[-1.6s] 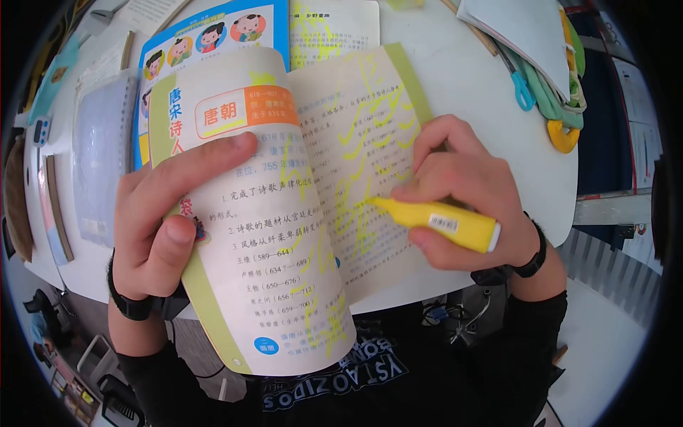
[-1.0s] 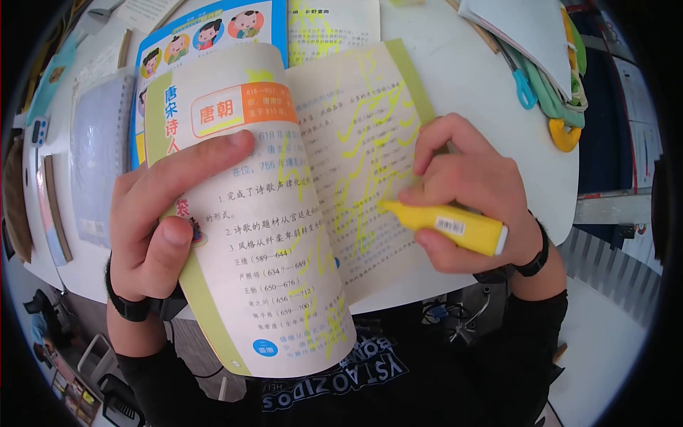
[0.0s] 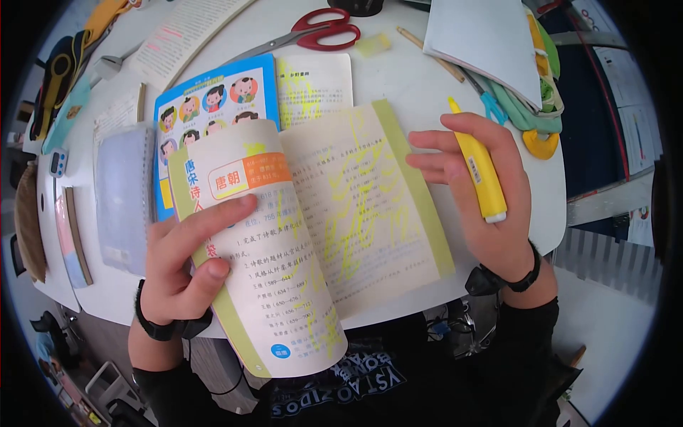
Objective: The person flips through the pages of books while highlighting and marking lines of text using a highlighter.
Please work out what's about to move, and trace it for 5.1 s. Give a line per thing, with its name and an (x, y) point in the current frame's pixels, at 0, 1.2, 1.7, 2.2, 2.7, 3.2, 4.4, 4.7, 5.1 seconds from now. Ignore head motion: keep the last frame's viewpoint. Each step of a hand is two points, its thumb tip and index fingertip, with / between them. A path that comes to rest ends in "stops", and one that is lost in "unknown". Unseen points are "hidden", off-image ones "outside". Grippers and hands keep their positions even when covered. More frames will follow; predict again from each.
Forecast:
illustrated Chinese poetry book: (308, 235) (327, 250) (309, 246) (316, 249) (313, 246) (309, 240) stops
yellow highlighter: (477, 162) (441, 156) (477, 152) (422, 166) (425, 149) (410, 175) (414, 169) (408, 172) (409, 176)
left hand: (227, 264)/(246, 203) (206, 260)/(211, 255) (196, 226)/(201, 176) (212, 240)/(227, 169) (230, 254)/(216, 167) (228, 250)/(218, 167) unknown
right hand: (454, 162)/(446, 120) (421, 161)/(404, 121) (468, 154)/(434, 115) (406, 186)/(411, 149) (419, 170)/(418, 135) (410, 183)/(411, 155) (410, 179)/(417, 161) (406, 179)/(412, 162) (406, 189)/(412, 170)

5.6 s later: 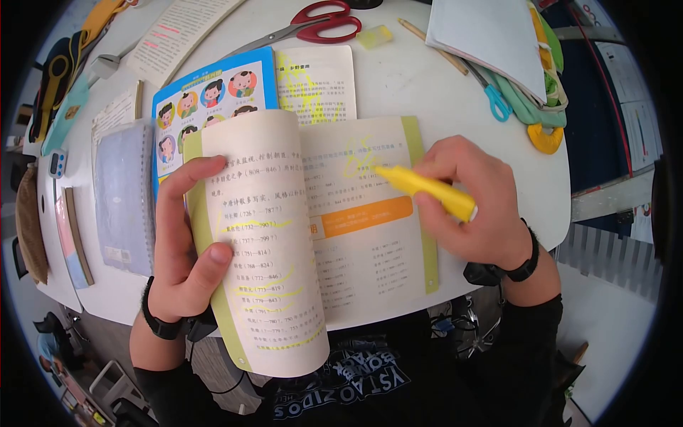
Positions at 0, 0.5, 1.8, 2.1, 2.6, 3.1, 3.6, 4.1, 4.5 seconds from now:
yellow highlighter: (427, 190) (431, 126) (417, 203) (416, 175) (417, 177) (435, 220) (445, 214) (445, 184) (444, 178)
right hand: (428, 195)/(425, 176) (431, 149)/(425, 115) (417, 206)/(419, 191) (414, 184)/(417, 163) (419, 185)/(423, 171) (438, 228)/(437, 216) (439, 224)/(441, 207) (445, 190)/(442, 175) (444, 188)/(442, 172)

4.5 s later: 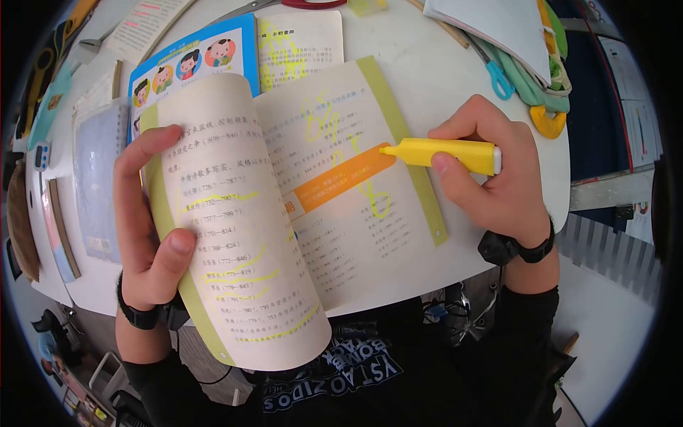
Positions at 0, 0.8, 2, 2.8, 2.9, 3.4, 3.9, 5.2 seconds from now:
illustrated Chinese poetry book: (285, 205) (288, 207) (281, 210) (281, 206) (281, 207) (280, 206) (290, 218) (291, 219)
yellow highlighter: (444, 154) (450, 202) (389, 217) (399, 216) (402, 224) (396, 148) (444, 113) (440, 114)
left hand: (191, 237)/(169, 127) (191, 239)/(169, 126) (184, 232)/(205, 149) (186, 235)/(202, 147) (186, 234)/(202, 147) (183, 236)/(198, 152) (192, 251)/(212, 166) (194, 249)/(214, 162)
right hand: (443, 164)/(442, 147) (454, 210)/(449, 196) (388, 234)/(364, 213) (397, 223)/(380, 199) (399, 229)/(381, 207) (408, 174)/(393, 134) (430, 115)/(441, 96) (429, 111)/(442, 103)

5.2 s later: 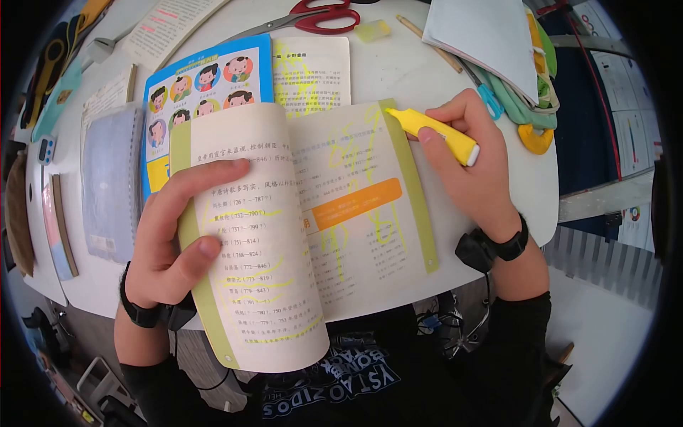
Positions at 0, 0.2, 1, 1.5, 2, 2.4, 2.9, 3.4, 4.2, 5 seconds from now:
illustrated Chinese poetry book: (303, 223) (304, 222) (307, 223) (304, 225) (323, 228) (324, 230) (316, 235) (322, 241) (317, 230) (317, 224)
yellow highlighter: (434, 135) (440, 151) (484, 125) (481, 96) (477, 101) (470, 107) (459, 218) (397, 252) (435, 155) (430, 160)
left hand: (214, 246)/(236, 169) (214, 245)/(236, 166) (214, 243)/(236, 167) (202, 243)/(229, 167) (196, 261)/(201, 132) (212, 262)/(174, 112) (231, 255)/(261, 226) (243, 263)/(266, 209) (197, 239)/(230, 192) (198, 236)/(231, 187)
right hand: (424, 131)/(437, 124) (428, 143)/(440, 135) (472, 123)/(484, 105) (465, 110)/(461, 73) (458, 109)/(452, 79) (451, 119)/(446, 86) (425, 274)/(414, 230) (375, 309)/(369, 280) (434, 153)/(407, 119) (417, 170)/(405, 149)

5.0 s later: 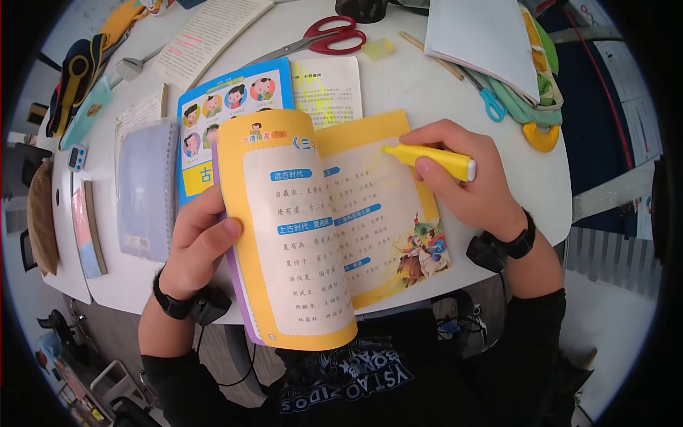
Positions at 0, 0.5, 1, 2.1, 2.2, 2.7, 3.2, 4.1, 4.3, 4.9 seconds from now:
yellow highlighter: (431, 160) (428, 204) (433, 155) (443, 216) (446, 231) (446, 148) (441, 144) (445, 156) (444, 153) (447, 172)
right hand: (420, 171)/(409, 152) (424, 200)/(410, 182) (425, 165)/(417, 131) (428, 230)/(420, 214) (429, 234)/(423, 219) (434, 156)/(429, 124) (432, 142)/(418, 132) (427, 155)/(419, 147) (426, 153)/(419, 143) (424, 168)/(422, 161)

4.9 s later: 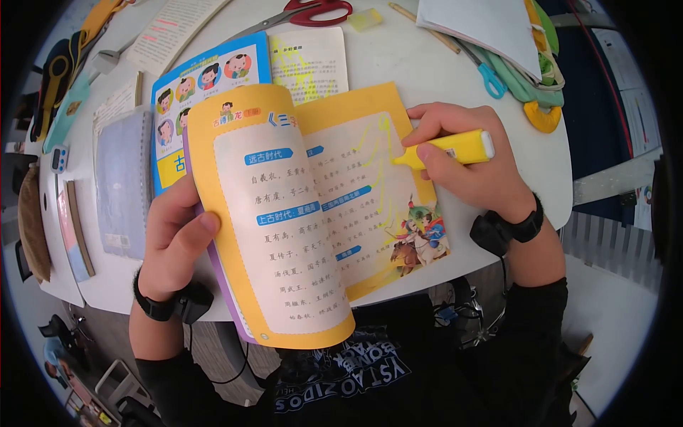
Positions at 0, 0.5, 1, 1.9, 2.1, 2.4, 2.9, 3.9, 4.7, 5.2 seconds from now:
illustrated Chinese poetry book: (319, 203) (320, 203) (320, 202) (320, 202) (319, 201) (319, 201) (319, 202) (305, 211) (315, 209) (316, 210)
yellow highlighter: (446, 151) (447, 130) (453, 126) (450, 143) (448, 147) (447, 165) (474, 147) (474, 98) (473, 98) (488, 88)
right hand: (419, 146)/(417, 138) (424, 123)/(423, 116) (430, 119)/(434, 117) (423, 139)/(428, 136) (423, 143)/(426, 136) (423, 164)/(423, 155) (448, 133)/(445, 132) (447, 96)/(434, 74) (443, 98)/(432, 75) (458, 82)/(452, 53)

